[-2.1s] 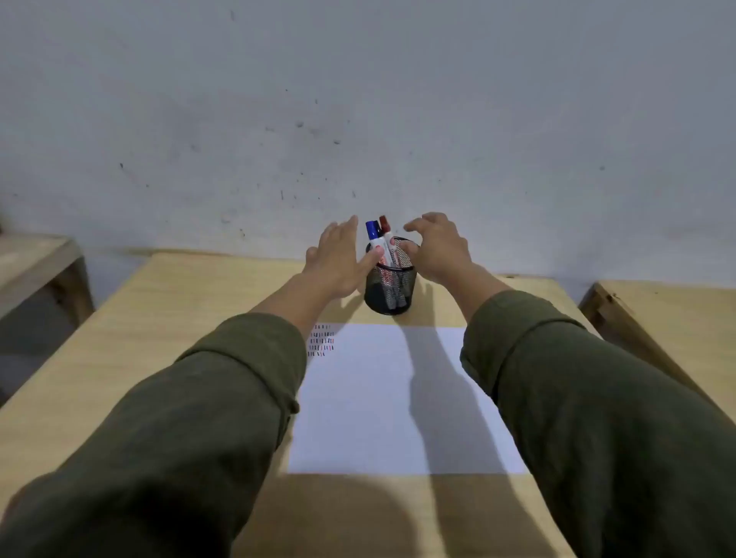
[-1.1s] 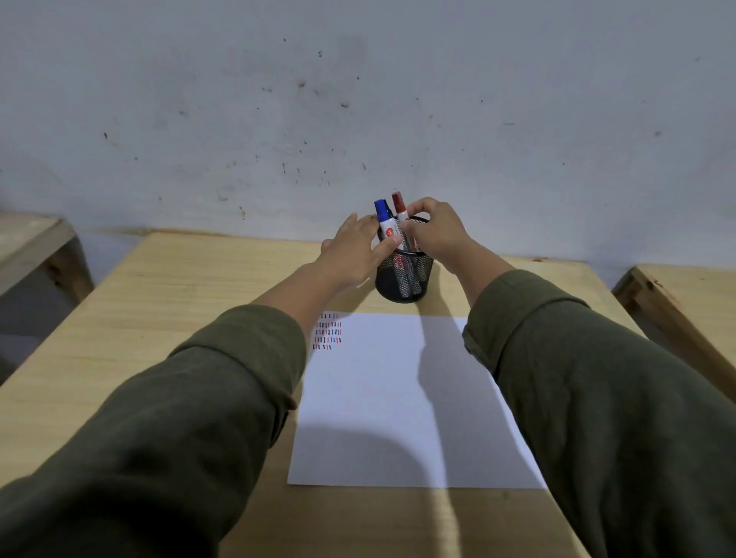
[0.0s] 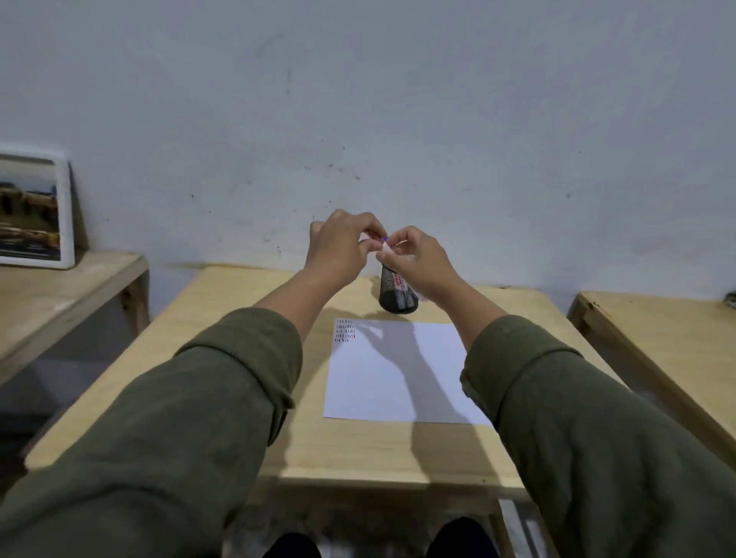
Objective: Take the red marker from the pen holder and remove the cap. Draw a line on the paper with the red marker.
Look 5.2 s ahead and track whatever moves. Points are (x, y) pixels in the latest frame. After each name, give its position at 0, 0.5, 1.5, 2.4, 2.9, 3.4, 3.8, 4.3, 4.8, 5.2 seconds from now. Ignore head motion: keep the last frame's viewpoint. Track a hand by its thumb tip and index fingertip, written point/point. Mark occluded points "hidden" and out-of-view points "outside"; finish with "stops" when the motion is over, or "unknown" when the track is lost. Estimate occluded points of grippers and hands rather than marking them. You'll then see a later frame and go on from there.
red marker: (389, 250) (377, 262) (401, 260) (394, 308) (388, 312) (390, 325) stops
red marker cap: (383, 226) (346, 258) (350, 268) (318, 326) (324, 327) stops
left hand: (379, 236)/(384, 233) (344, 256)/(349, 257) (337, 259)/(350, 271) (332, 330)/(324, 334) (327, 328)/(307, 341) (339, 353)/(305, 325) (339, 353)/(305, 320) (340, 352)/(305, 319) (339, 352)/(304, 320) (334, 340)/(313, 315)
right hand: (378, 253)/(385, 246) (370, 267)/(385, 267) (387, 256)/(381, 257) (378, 303)/(376, 304) (371, 307)/(367, 309) (368, 323)/(367, 322) (367, 330)/(361, 326) (364, 329)/(356, 327) (364, 330)/(359, 330) (369, 327)/(363, 313)

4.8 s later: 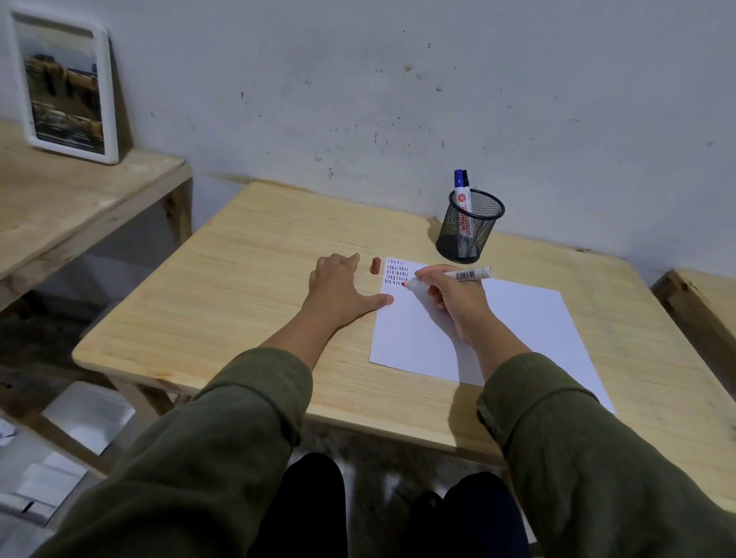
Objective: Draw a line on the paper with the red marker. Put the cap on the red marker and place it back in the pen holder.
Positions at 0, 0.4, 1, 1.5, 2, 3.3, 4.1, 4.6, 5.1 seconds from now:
red marker: (449, 277) (454, 276) (482, 240) (503, 223) (511, 219) (469, 240) (512, 155) (484, 199) (485, 199)
red marker cap: (376, 266) (376, 266) (393, 242) (422, 222) (436, 220) (442, 189) (519, 121) (485, 172) (481, 174)
left hand: (391, 295)/(354, 254) (387, 281)/(365, 250) (380, 244)/(392, 238) (409, 221)/(419, 216) (425, 217)/(439, 217) (441, 182)/(448, 171) (476, 190)/(452, 174) (479, 202)/(474, 193) (476, 202)/(472, 192)
right hand: (423, 275)/(417, 274) (429, 273)/(424, 256) (451, 234)/(443, 225) (464, 218)/(456, 204) (468, 213)/(454, 202) (448, 223)/(436, 211) (504, 147)/(508, 145) (477, 185)/(482, 190) (477, 186)/(481, 194)

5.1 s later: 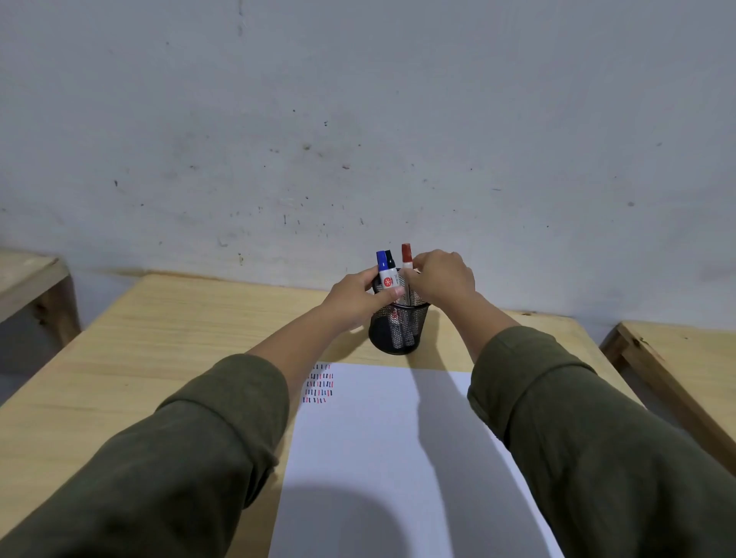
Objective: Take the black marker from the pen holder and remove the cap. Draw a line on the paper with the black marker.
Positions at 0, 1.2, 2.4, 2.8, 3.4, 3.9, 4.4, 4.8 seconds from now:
red marker: (409, 290) (395, 302) stops
red marker cap: (406, 253) (390, 259) stops
black marker: hidden (408, 297) (346, 288) (370, 283) (394, 309) (378, 332) (404, 340) (397, 348)
black marker cap: (390, 259) (409, 261) (291, 280) (301, 294) (323, 318) (315, 341) (278, 341) (288, 370)
left hand: (402, 288)/(399, 273) (405, 286)/(397, 272) (284, 269)/(291, 264) (300, 289)/(311, 282) (315, 299)/(333, 306) (308, 319)/(325, 337) (281, 336)/(286, 334) (293, 372)/(289, 369)
right hand: (404, 265)/(411, 271) (404, 275)/(409, 244) (356, 299)/(366, 276) (368, 288)/(382, 260) (364, 306)/(362, 308) (348, 336)/(344, 336) (380, 336)/(377, 319) (373, 348)/(371, 331)

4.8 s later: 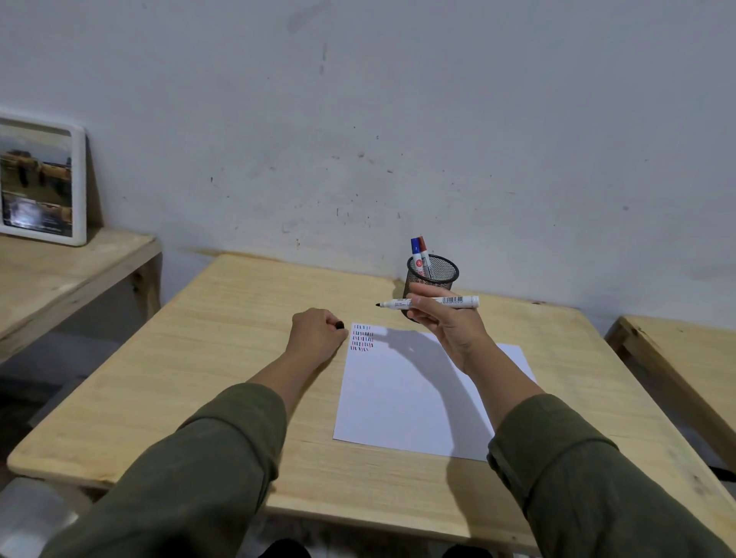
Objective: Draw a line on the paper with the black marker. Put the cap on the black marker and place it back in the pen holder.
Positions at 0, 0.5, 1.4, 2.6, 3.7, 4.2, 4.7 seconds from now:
black marker: (429, 303) (423, 329) (414, 342) (417, 342) (441, 283) (450, 266) (452, 262)
black marker cap: (339, 326) (341, 328) (341, 328) (341, 328) (361, 276) (385, 263) (391, 262)
left hand: (344, 327)/(339, 327) (356, 350)/(350, 335) (366, 378)/(356, 355) (366, 381)/(357, 358) (353, 283)/(364, 272) (374, 270)/(385, 260) (384, 266)/(396, 258)
right hand: (411, 302)/(409, 290) (400, 326)/(401, 323) (390, 341)/(386, 337) (393, 339)/(390, 338) (413, 280)/(411, 272) (419, 262)/(420, 255) (417, 258)/(419, 246)

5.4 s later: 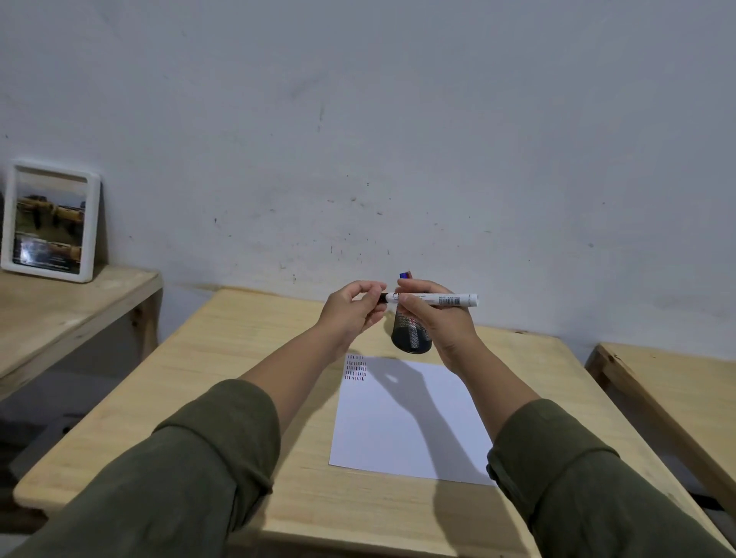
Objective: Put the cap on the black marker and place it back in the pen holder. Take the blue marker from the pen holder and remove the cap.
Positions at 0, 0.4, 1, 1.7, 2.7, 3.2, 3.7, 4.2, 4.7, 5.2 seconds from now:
black marker: (430, 299) (392, 302) (419, 293) (419, 285) hidden hidden hidden (411, 307) stops
black marker cap: (382, 298) (350, 284) (404, 251) (410, 255) (403, 281) stops
blue marker: (411, 322) (411, 322) (411, 322) (411, 322) (411, 322) (414, 304) (416, 284) (427, 270) (405, 253) (431, 273)
blue marker cap: (404, 276) (404, 276) (404, 276) (404, 276) (404, 276) (408, 280) (417, 252) (408, 238) (359, 259) (380, 272)
left hand: (379, 289)/(387, 287) (361, 283)/(356, 275) (408, 263)/(412, 237) (412, 293)/(401, 275) (408, 298)/(403, 284) (406, 298)/(397, 288) (414, 249)/(415, 252) (401, 223)/(405, 226) (349, 255)/(356, 260) (380, 269)/(388, 271)
right hand: (399, 297)/(397, 283) (393, 312)/(392, 293) (415, 296)/(411, 295) (419, 289)/(422, 286) (413, 287)/(403, 268) (410, 286)/(403, 275) (418, 260)/(429, 229) (404, 245)/(417, 225) (420, 247)/(425, 245) (428, 262)/(413, 252)

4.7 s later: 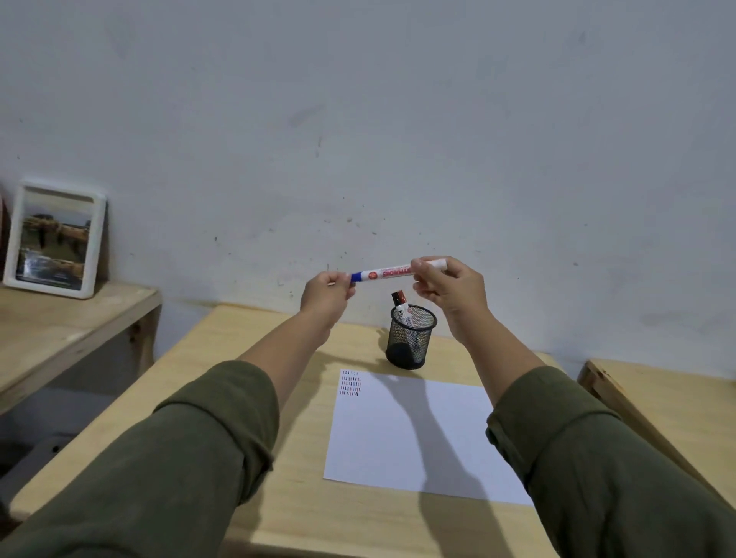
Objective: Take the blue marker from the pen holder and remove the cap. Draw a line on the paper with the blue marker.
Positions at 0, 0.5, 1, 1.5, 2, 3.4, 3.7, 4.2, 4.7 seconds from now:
blue marker: (397, 272) (422, 289) (429, 322) (404, 369) (400, 384) (400, 385) (401, 385) (413, 379) (426, 347)
blue marker cap: (354, 277) (374, 290) (334, 337) (321, 384) (322, 386) (322, 386) (322, 386) (321, 388) (355, 335)
left hand: (344, 273)/(351, 278) (374, 287)/(382, 288) (331, 324)/(339, 343) (326, 387)/(321, 389) (352, 429)/(345, 408) (352, 433)/(346, 409) (352, 432)/(346, 408) (322, 393)/(330, 379) (349, 340)/(356, 330)
right hand: (412, 265)/(417, 264) (420, 280)/(405, 271) (425, 315)/(409, 303) (397, 365)/(381, 354) (379, 376)/(373, 374) (377, 382)/(372, 383) (378, 384)/(373, 386) (384, 370)/(381, 364) (401, 336)/(396, 325)

